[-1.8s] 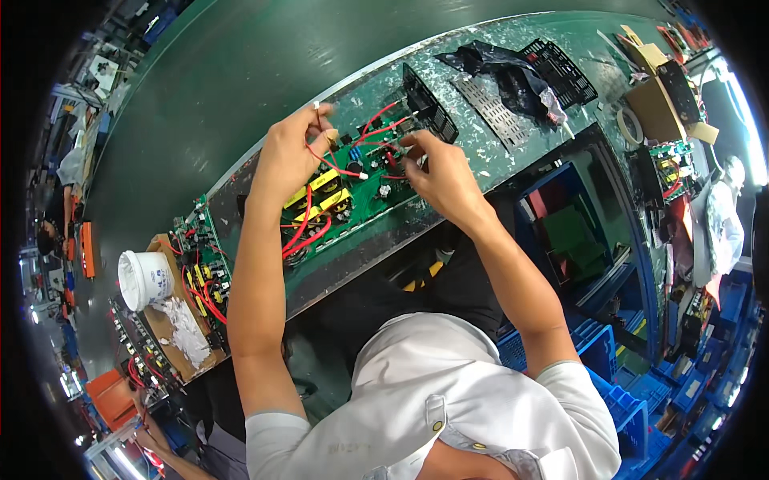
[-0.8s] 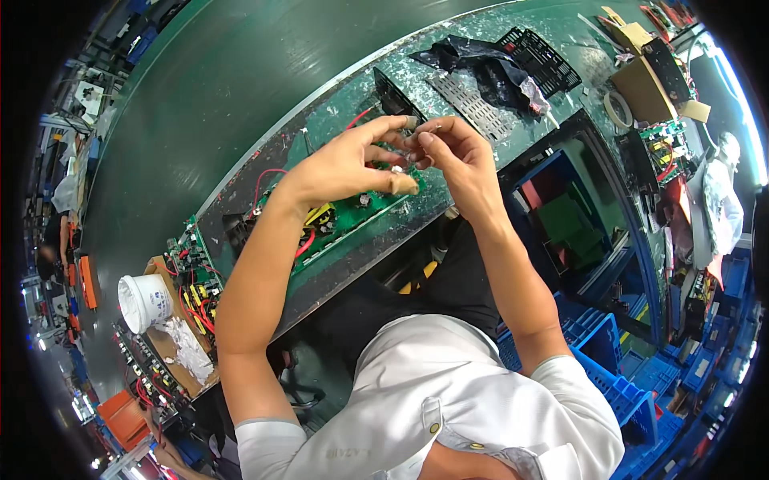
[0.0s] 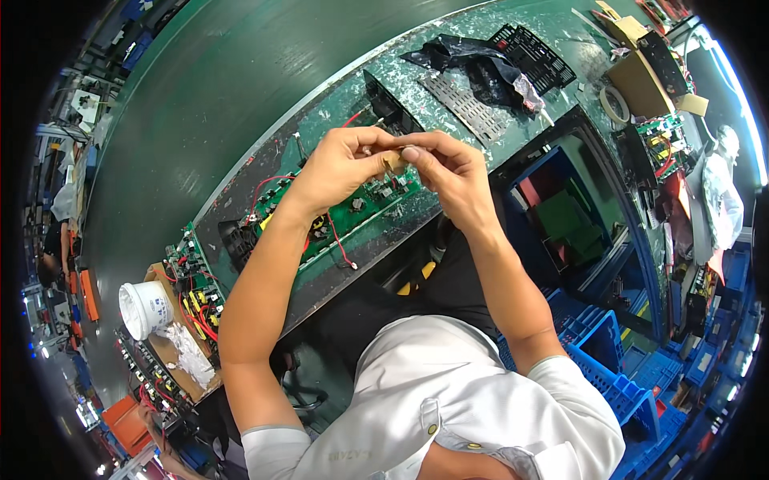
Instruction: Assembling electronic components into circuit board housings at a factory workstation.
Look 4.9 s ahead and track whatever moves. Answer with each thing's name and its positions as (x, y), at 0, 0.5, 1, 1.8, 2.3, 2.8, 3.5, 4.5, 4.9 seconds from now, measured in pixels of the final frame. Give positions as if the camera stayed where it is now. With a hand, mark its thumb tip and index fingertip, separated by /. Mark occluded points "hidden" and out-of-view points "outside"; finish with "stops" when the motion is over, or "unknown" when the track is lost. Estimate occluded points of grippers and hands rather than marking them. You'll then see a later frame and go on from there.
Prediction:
black plastic end panel: (390, 104) (390, 104) (390, 104) (395, 139) (394, 138) (392, 158) (395, 148) stops
left hand: (401, 157)/(405, 156) (395, 156)/(396, 149) (381, 154)/(385, 144) (362, 138)/(362, 128) (361, 141)/(359, 130) (362, 140)/(361, 132) (375, 141)/(375, 124) (363, 141)/(360, 130) (359, 143)/(358, 133)
right hand: (407, 150)/(399, 142) (408, 145)/(406, 156) (411, 125)/(432, 100) (411, 162)/(391, 122) (415, 165)/(384, 115) (408, 179)/(386, 123) (385, 128)/(388, 125) (391, 152)/(383, 115) (390, 155)/(380, 117)

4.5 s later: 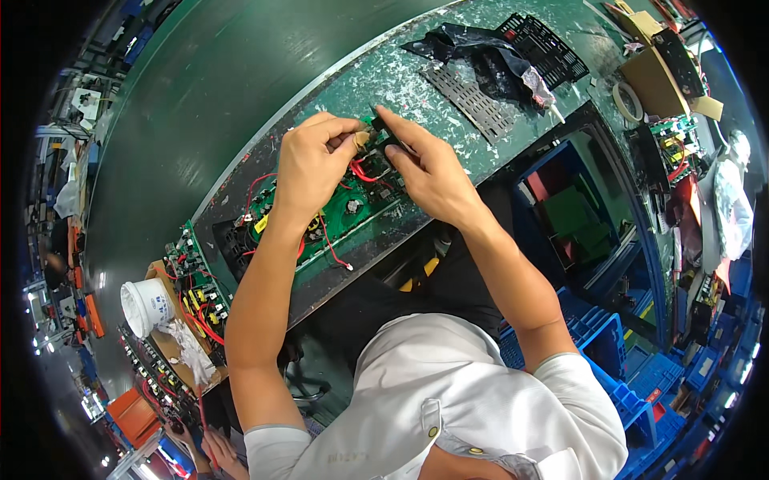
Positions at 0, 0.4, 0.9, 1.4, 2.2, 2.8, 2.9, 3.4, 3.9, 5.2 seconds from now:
black plastic end panel: (393, 139) (391, 145) (388, 150) (398, 129) (407, 131) (393, 142) stops
thin red wire with white connector: (324, 228) (324, 228) (324, 228) (324, 228) (324, 228) (324, 228) (324, 228) (324, 228) (324, 228) (312, 193)
left hand: (360, 138)/(357, 126) (356, 140)/(354, 129) (358, 138)/(359, 126) (302, 151)/(287, 124) (261, 168)/(253, 152) unknown
right hand: (390, 150)/(381, 110) (389, 153)/(377, 112) (388, 158)/(375, 115) (399, 140)/(384, 103) (407, 137)/(401, 103) (245, 355)/(226, 318) (255, 349)/(243, 337) (281, 399)/(293, 421) (423, 147)/(440, 99) (377, 245)/(376, 240)

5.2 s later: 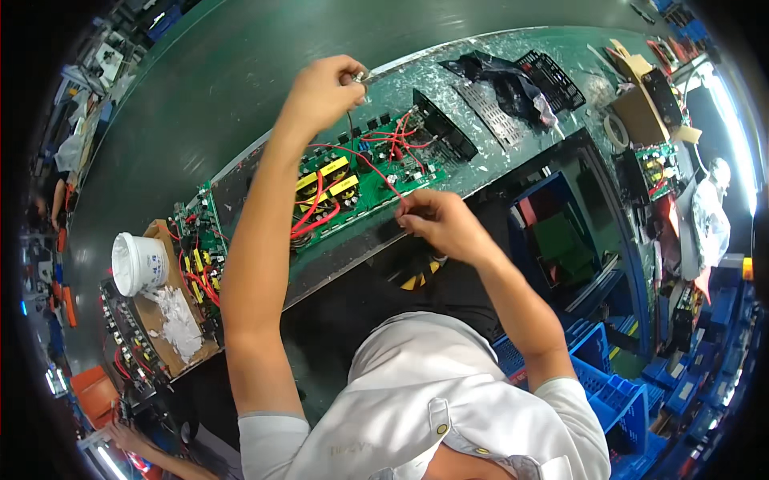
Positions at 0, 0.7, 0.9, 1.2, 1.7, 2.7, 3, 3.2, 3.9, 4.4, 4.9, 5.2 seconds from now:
thin red wire with white connector: (363, 157) (359, 143) (366, 140) (371, 139) (365, 150) (369, 134) (368, 132) (365, 134) (363, 133) (354, 150) (357, 153) (370, 158)
thin black wire with white connector: (351, 118) (374, 177) (375, 177) (386, 181) (377, 193) hidden hidden hidden hidden hidden hidden hidden
left hand: (364, 92)/(359, 77) (394, 176)/(391, 156) (394, 172)/(391, 155) (393, 183)/(399, 168) (395, 186)/(389, 168) (396, 172)/(401, 151) (388, 163)/(391, 149) (390, 166)/(391, 151) (393, 166)/(395, 153) (390, 187)/(405, 166) (381, 193)/(416, 131) (375, 187)/(353, 138)
right hand: (403, 222)/(401, 218) (405, 164)/(406, 149) (406, 164)/(406, 157) (406, 164)/(407, 172) (407, 179)/(402, 172) (427, 177)/(429, 166) (430, 173)/(431, 164) (428, 174)/(428, 165) (421, 178)/(423, 170) (401, 186)/(403, 189) (395, 208)/(398, 191) (410, 181)/(406, 177)

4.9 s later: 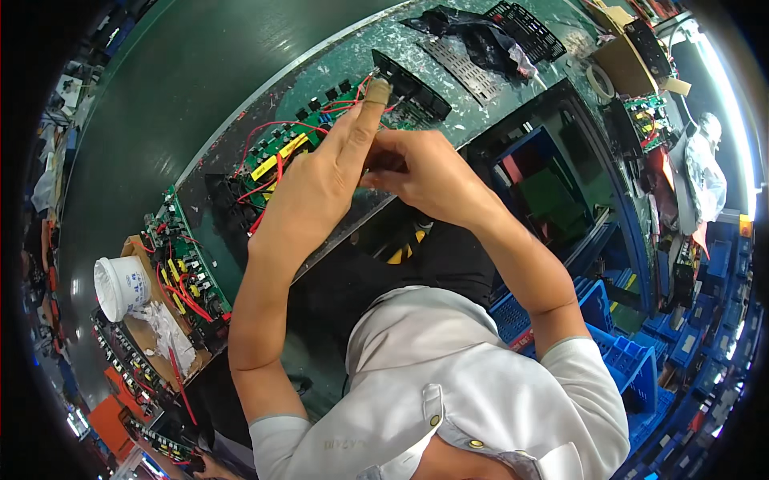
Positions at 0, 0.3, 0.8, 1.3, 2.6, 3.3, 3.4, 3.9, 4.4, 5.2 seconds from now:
thin red wire with white connector: (312, 127) (328, 130) (314, 121) (318, 117) (308, 112) (321, 114) stops
glue tube wrapped in black cloth: (481, 40) (481, 40) (481, 40) (481, 40) (481, 40) (481, 40) (481, 43) (513, 62) (517, 82) (457, 149)
left hand: (349, 167)/(378, 93) (340, 162)/(307, 111) (358, 171)/(340, 133) (360, 166)/(346, 139) (342, 162)/(348, 141) (345, 159)/(345, 144) (343, 159)/(341, 146) (331, 156)/(333, 144) (341, 157)/(341, 143) (373, 137)/(370, 124)
right hand: (365, 182)/(368, 163) (379, 149)/(375, 146) (370, 153)/(369, 144) (374, 163)/(374, 160) (399, 141)/(409, 137) (527, 58)/(535, 53) (514, 71)/(519, 65) (499, 71)/(498, 67) (500, 92)/(489, 94) (437, 158)/(432, 147)

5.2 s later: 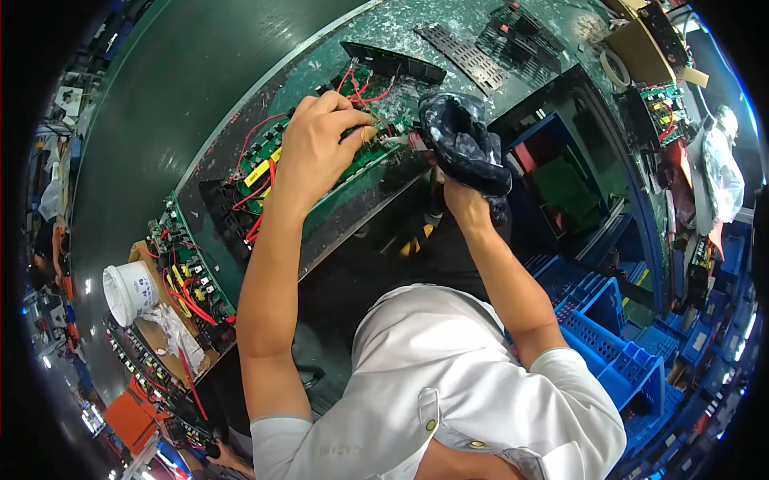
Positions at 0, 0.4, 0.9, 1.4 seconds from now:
left hand: (368, 134)/(364, 121) (370, 134)/(364, 121) (370, 135)/(364, 120) (339, 132)/(340, 95)
right hand: (439, 153)/(433, 142) (439, 155)/(435, 143) (437, 156)/(436, 146) (434, 144)/(438, 119)

